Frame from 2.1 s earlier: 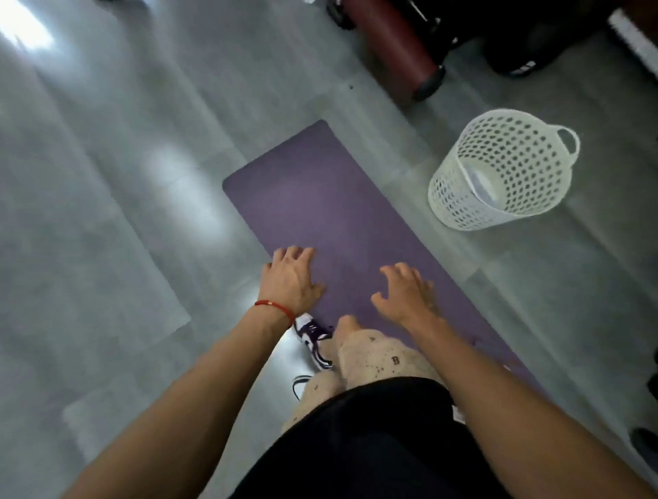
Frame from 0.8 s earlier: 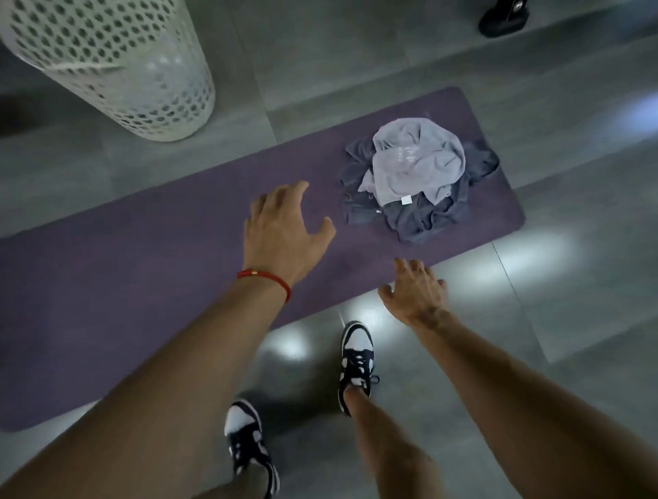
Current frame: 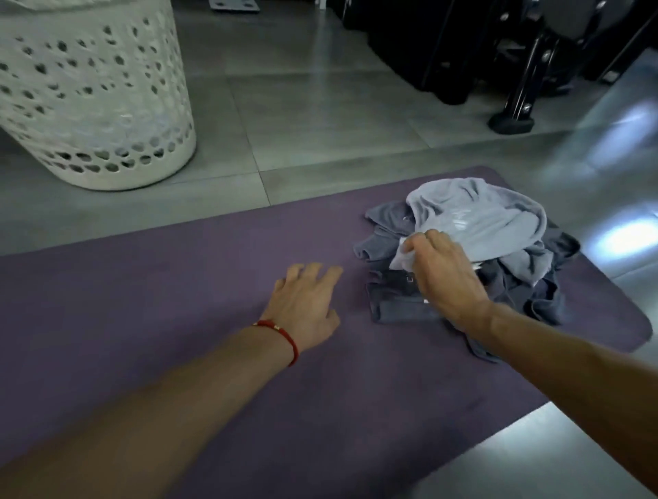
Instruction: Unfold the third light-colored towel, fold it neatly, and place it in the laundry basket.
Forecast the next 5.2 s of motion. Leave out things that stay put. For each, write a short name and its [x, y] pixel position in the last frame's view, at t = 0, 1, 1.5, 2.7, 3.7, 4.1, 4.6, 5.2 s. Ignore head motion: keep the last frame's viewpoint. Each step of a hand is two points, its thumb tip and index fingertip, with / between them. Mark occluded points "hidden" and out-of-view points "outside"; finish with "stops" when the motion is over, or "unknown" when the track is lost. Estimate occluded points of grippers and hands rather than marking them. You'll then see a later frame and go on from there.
light gray towel: [475, 221] [206, 350] [165, 338] [97, 388] [70, 381] [101, 394] [71, 400] [30, 417]
left hand: [333, 306]/[338, 262] [3, 358]/outside outside outside outside outside outside outside
right hand: [418, 263]/[408, 251] [107, 259]/[104, 269] [15, 433]/outside outside outside [45, 377]/[33, 355] outside outside

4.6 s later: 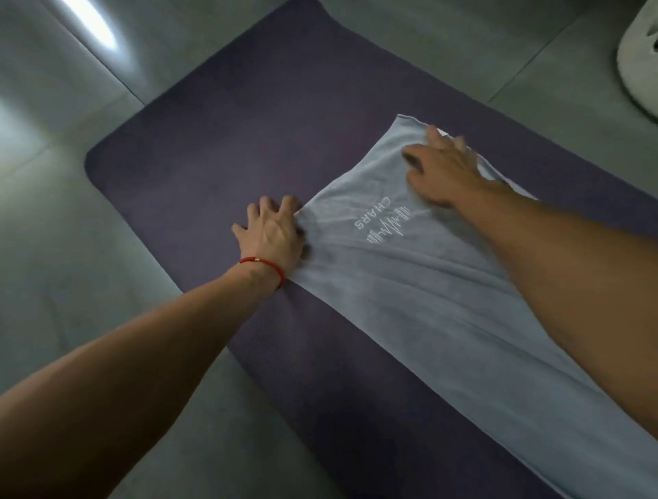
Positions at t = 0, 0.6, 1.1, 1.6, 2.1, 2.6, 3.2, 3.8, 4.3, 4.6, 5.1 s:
light gray towel: [504, 329] [470, 306] [533, 321] [639, 417] outside outside outside outside outside outside outside
left hand: [299, 237]/[298, 209] [240, 204]/[235, 208] [291, 214]/[282, 199] outside/[528, 473] outside outside outside outside outside outside outside
right hand: [416, 169]/[409, 162] [390, 139]/[378, 105] [396, 244]/[394, 209] outside outside outside outside outside outside outside outside

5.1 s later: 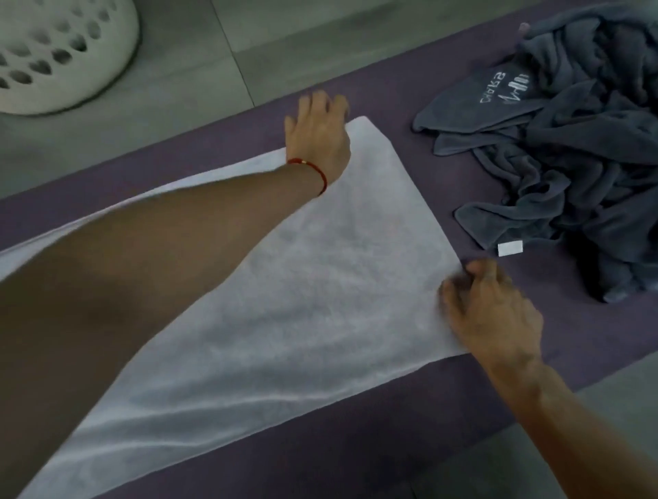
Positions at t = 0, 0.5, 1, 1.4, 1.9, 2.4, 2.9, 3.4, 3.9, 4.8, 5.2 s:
light gray towel: [247, 309] [178, 323] [100, 363] [48, 443] [48, 443] [48, 443] outside outside outside outside [30, 388]
left hand: [330, 129]/[338, 112] [165, 228]/[156, 200] [168, 387]/[152, 341] [122, 491]/[126, 456] outside/[79, 494] [168, 448]/[179, 404] [334, 323]/[342, 324] [201, 420]/[208, 414] [187, 438]/[190, 431] outside outside
right hand: [452, 282]/[475, 274] [341, 218]/[343, 186] [381, 262]/[397, 234] [306, 441]/[290, 405] [308, 418]/[307, 397] [432, 303]/[452, 278] [375, 307]/[382, 298] [262, 267]/[254, 249] [295, 232]/[313, 210] outside outside

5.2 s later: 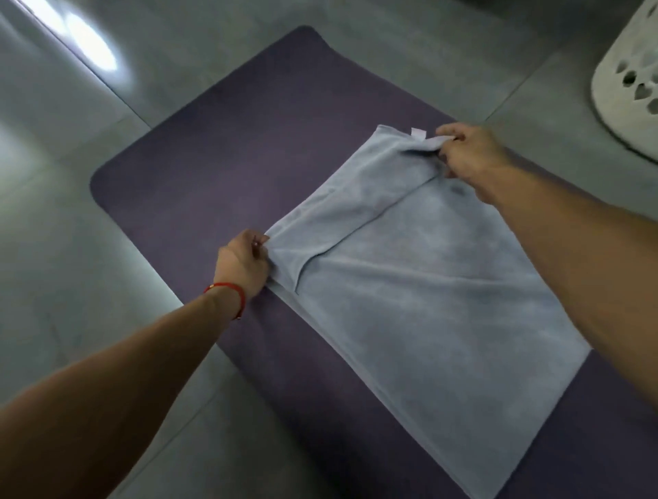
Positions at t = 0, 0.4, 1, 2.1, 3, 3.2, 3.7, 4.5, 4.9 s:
light gray towel: [432, 288] [414, 285] [431, 265] [383, 326] [436, 245] [435, 249] [440, 247] [431, 237] [406, 218]
left hand: [255, 248]/[265, 242] [250, 239]/[255, 235] [255, 258]/[253, 254] [209, 284]/[216, 267] [361, 125]/[356, 135] [363, 138]/[360, 144] [375, 202]/[372, 173] [511, 323]/[506, 309] [435, 261]/[425, 265]
right hand: [438, 147]/[429, 135] [398, 154]/[405, 103] [418, 344]/[425, 314] [469, 498]/outside [603, 282]/[595, 314] [578, 280]/[583, 303] [554, 323]/[577, 345] [560, 308]/[555, 316] [493, 194]/[487, 210]

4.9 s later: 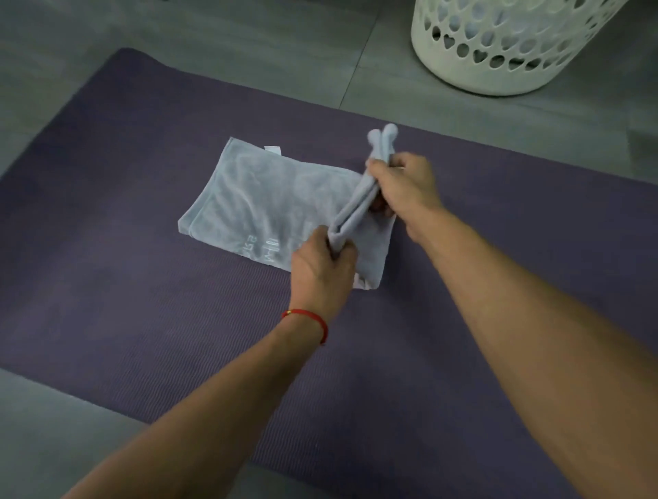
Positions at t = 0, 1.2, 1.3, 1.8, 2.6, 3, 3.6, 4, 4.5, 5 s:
light gray towel: [303, 211] [394, 275] [393, 273] [335, 246] [348, 258] [499, 191] hidden hidden hidden outside
left hand: [346, 240]/[340, 247] [432, 362]/[436, 335] [413, 343]/[424, 319] [283, 265]/[283, 262] [316, 272]/[304, 274] [445, 166]/[438, 160] unknown
right hand: [370, 160]/[370, 176] [476, 285]/[468, 290] [477, 277]/[470, 281] [378, 225]/[390, 202] [385, 258]/[402, 248] [560, 157]/[529, 185] unknown

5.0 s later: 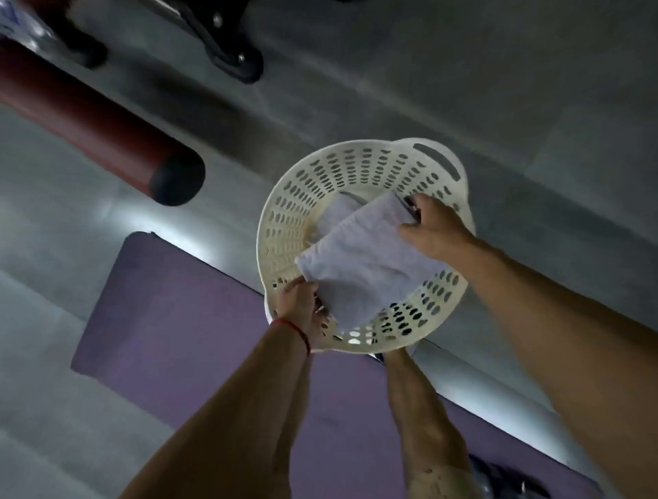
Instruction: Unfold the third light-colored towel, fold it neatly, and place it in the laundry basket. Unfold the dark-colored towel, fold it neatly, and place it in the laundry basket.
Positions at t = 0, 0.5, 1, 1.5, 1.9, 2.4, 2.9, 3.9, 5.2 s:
light gray towel: [368, 259] [345, 227] [335, 224] [338, 228] [335, 223] [335, 223] hidden hidden hidden
pile of dark gray towels: [504, 484] [504, 484] [504, 484] [504, 484] [504, 484] [504, 484] [504, 484] [504, 484] outside
left hand: [319, 290]/[327, 278] [315, 242]/[319, 246] [319, 253]/[306, 251] [334, 259]/[325, 227] [339, 255]/[317, 224] outside outside outside outside
right hand: [400, 225]/[402, 207] [356, 197]/[351, 184] [345, 213]/[336, 201] [358, 216]/[334, 198] [347, 229]/[342, 192] outside/[95, 461] outside outside outside

